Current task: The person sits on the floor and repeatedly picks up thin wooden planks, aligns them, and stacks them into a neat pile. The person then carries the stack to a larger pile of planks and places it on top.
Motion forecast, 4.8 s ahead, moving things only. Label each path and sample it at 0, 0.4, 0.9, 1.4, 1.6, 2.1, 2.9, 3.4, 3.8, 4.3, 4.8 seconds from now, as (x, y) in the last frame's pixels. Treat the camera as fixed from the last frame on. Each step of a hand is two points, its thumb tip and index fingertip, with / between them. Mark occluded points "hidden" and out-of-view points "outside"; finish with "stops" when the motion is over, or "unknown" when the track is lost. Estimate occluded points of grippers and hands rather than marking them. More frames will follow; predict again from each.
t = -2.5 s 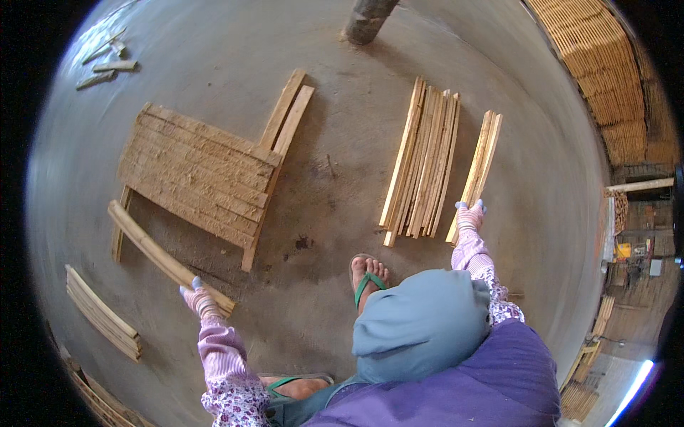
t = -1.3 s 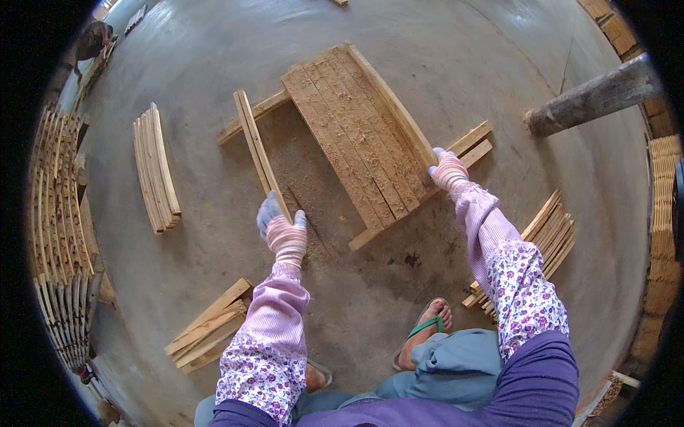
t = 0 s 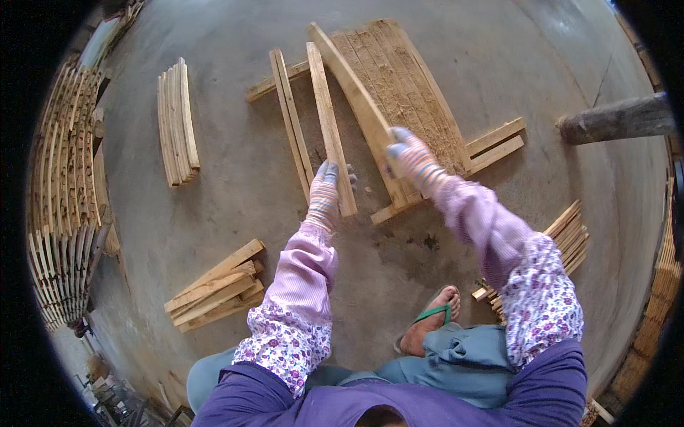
thin wooden plank: (331, 128) (302, 122) (291, 130) stops
thin wooden plank: (355, 96) (321, 117) (299, 129) stops
thin wooden plank: hidden (356, 121) (353, 113) (348, 120) (350, 127) (347, 132) (315, 138) (340, 139) (499, 163) (523, 236) (527, 240)
thin wooden plank: hidden hidden (369, 115) (369, 115) (370, 111) (382, 121) (332, 136) (348, 138) (503, 164) (527, 239) (531, 244)
wooden plank with dark bark patch: hidden hidden hidden hidden hidden hidden (371, 115) (371, 115) (371, 115) (339, 116) (339, 124)
left hand: (334, 162)/(343, 161) (325, 181)/(307, 172) (324, 194)/(306, 165) (355, 181)/(336, 159) (373, 186)/(350, 167) (361, 172)/(351, 161) (328, 174)/(337, 171) (349, 179)/(343, 165) (392, 178)/(377, 164) (344, 156)/(355, 157) (344, 158)/(348, 156)
right hand: (388, 148)/(384, 133) (334, 183)/(338, 168) (368, 168)/(363, 151) (375, 162)/(374, 137) (385, 156)/(391, 132) (399, 154)/(394, 137) (357, 170)/(356, 152) (347, 165)/(361, 153) (504, 203)/(507, 182) (504, 245)/(516, 233) (481, 206)/(487, 189)

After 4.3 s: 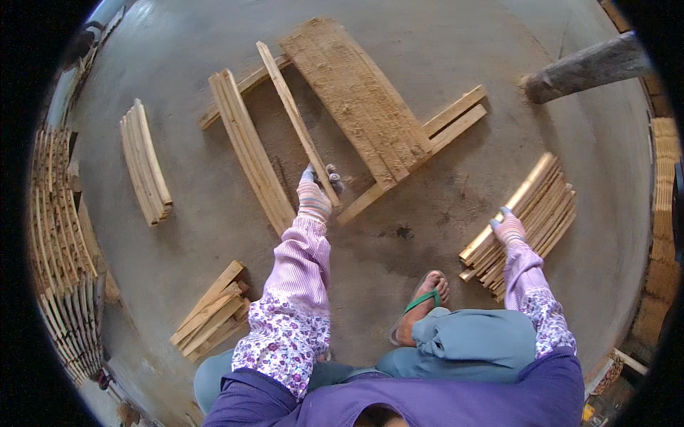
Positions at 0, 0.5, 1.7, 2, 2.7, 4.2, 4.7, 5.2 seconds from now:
wooden plank with dark bark patch: (298, 123) (298, 130) (284, 148) (250, 169) (244, 196) (305, 160) hidden hidden
left hand: (309, 161)/(321, 159) (308, 163)/(313, 160) (294, 191)/(295, 184) (293, 192)/(288, 185) (281, 208)/(278, 208) (291, 179)/(254, 174) stops
right hand: (491, 221)/(503, 206) (456, 186)/(461, 167) (334, 233)/(323, 225) (337, 240)/(316, 218) (341, 237)/(324, 227) (360, 263)/(349, 246) (305, 65)/(310, 36) (359, 133)/(358, 123)

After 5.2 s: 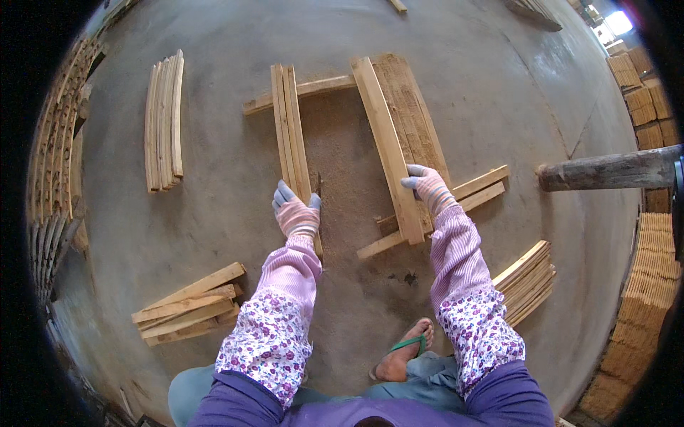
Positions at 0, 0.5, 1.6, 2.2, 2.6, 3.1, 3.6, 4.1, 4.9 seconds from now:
thin wooden plank: (387, 147) (302, 160) stops
wooden plank with dark knot: hidden (377, 149) (346, 155) (327, 161) hidden hidden hidden hidden hidden
thin wooden plank: hidden (394, 143) (394, 143) (394, 143) (394, 143) (398, 145) (368, 150) (391, 156) (502, 275)
thin wooden plank: hidden hidden hidden hidden hidden (391, 136) (391, 136) (391, 136) (409, 152)
left hand: (314, 196)/(277, 181) (321, 193)/(275, 180) (320, 193)/(277, 180) (319, 194)/(275, 182) (321, 193)/(277, 181) (321, 191)/(278, 180) (320, 192)/(276, 181) (316, 192)/(272, 181) (410, 208)/(399, 176)
right hand: (398, 177)/(396, 165) (353, 196)/(351, 181) (347, 237)/(364, 222) (327, 254)/(319, 232) (411, 86)/(425, 72) (410, 183)/(411, 168) (373, 191)/(373, 175) (401, 180)/(404, 166) (477, 280)/(486, 272)

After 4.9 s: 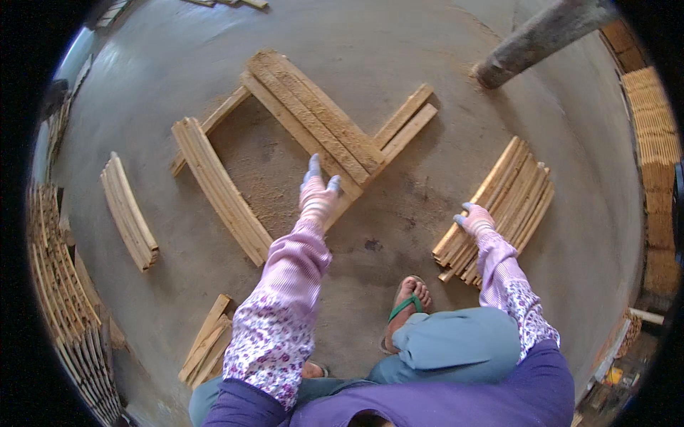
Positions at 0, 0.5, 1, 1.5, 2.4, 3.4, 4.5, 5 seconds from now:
thin wooden plank: (300, 131) (272, 147) (250, 173) (235, 172) (234, 182) stops
thin wooden plank: (310, 120) (308, 114) (303, 124) (303, 124) (199, 174) (217, 335) hidden hidden
thin wooden plank: (326, 109) (326, 109) (326, 109) (326, 109) (323, 101) (304, 129) (234, 175) (234, 181)
thin wooden plank: hidden hidden hidden (294, 123) (294, 123) (294, 123) (292, 106) (270, 140)
left hand: (337, 179)/(313, 155) (282, 176)/(289, 175) (266, 195)/(266, 195) (271, 206)/(248, 197) (200, 227)/(195, 221) (195, 310)/(190, 298) (271, 206)/(231, 192) (267, 208)/(227, 194)
right hand: (457, 215)/(466, 202) (360, 162)/(360, 135) (337, 166)/(330, 151) (324, 164)/(325, 153) (342, 170)/(344, 139) (334, 195)/(335, 184) (340, 150)/(344, 129) (297, 178)/(290, 157)

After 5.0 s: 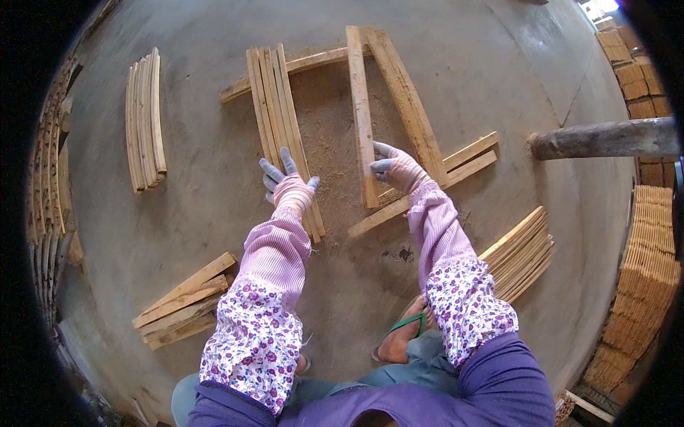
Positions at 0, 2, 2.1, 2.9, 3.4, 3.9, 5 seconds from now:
pair of thin wooden planks: (266, 141) (266, 141) (266, 141) (268, 143) (266, 144) (282, 137) (265, 138)
thin wooden plank: (274, 141) (274, 141) (274, 141) (277, 142) (273, 144) (288, 136) (264, 138)
thin wooden plank: (280, 140) (280, 140) (280, 140) (283, 141) (279, 144) (294, 136) (268, 137)
thin wooden plank: (291, 139) (291, 139) (291, 139) (294, 139) (288, 142) (303, 134) (276, 134)
thin wooden plank: (296, 137) (296, 137) (296, 137) (297, 139) (293, 141) (308, 134) (283, 132)
thin wooden plank: (361, 117) (479, 170) (485, 180) (504, 235) stops
thin wooden plank: (410, 107) (410, 107) (410, 107) (416, 99) (383, 123) (339, 127) (293, 127)
left hand: (318, 181)/(279, 149) (311, 183)/(276, 149) (312, 183)/(277, 149) (313, 183)/(279, 150) (317, 181)/(279, 149) (327, 177)/(294, 146) (309, 161)/(255, 141)
right hand: (369, 166)/(364, 142) (459, 186)/(470, 171) (467, 196)/(478, 183) (427, 147)/(423, 136) (395, 167)/(382, 159) (360, 169)/(351, 170) (319, 192)/(303, 179)

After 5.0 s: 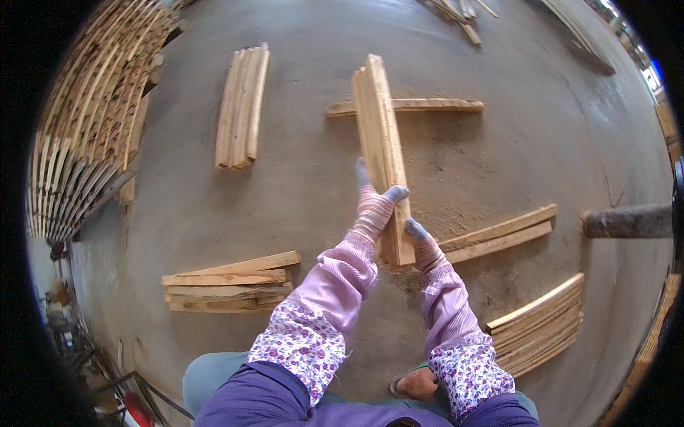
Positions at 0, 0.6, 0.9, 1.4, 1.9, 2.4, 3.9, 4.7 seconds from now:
pair of thin wooden planks: (368, 160) (307, 102) (287, 94) stops
thin wooden plank: (373, 160) (296, 103) (275, 97) hidden hidden hidden hidden hidden
thin wooden plank: (377, 160) (293, 104) (272, 99) hidden hidden hidden hidden hidden
thin wooden plank: (382, 160) (291, 105) (269, 100) hidden hidden hidden hidden hidden
thin wooden plank: (385, 160) (288, 106) (266, 101) hidden hidden hidden hidden hidden
thin wooden plank: (389, 160) (285, 107) (264, 102) hidden hidden hidden hidden hidden
thin wooden plank: (394, 158) (282, 108) (261, 104) hidden hidden hidden hidden hidden
thin wooden plank: (406, 105) (406, 105) (406, 105) (409, 106) (398, 154) (428, 179) (338, 250) (397, 346)
thin wooden plank: hidden hidden (365, 107) (388, 102) (385, 173) (389, 157) (387, 170) (387, 170)
left hand: (404, 192)/(358, 159) (281, 219)/(253, 190) (281, 221)/(254, 193) (280, 224)/(252, 194) (276, 220)/(248, 191) (398, 214)/(379, 185) (263, 255)/(261, 232) (337, 266)/(347, 242)
right hand: (407, 221)/(390, 206) (280, 145)/(316, 120) (256, 138)/(286, 115) (335, 106)/(354, 105) (400, 219)/(414, 200) (416, 241)/(427, 227) (485, 256)/(488, 251) (460, 255)/(493, 253)

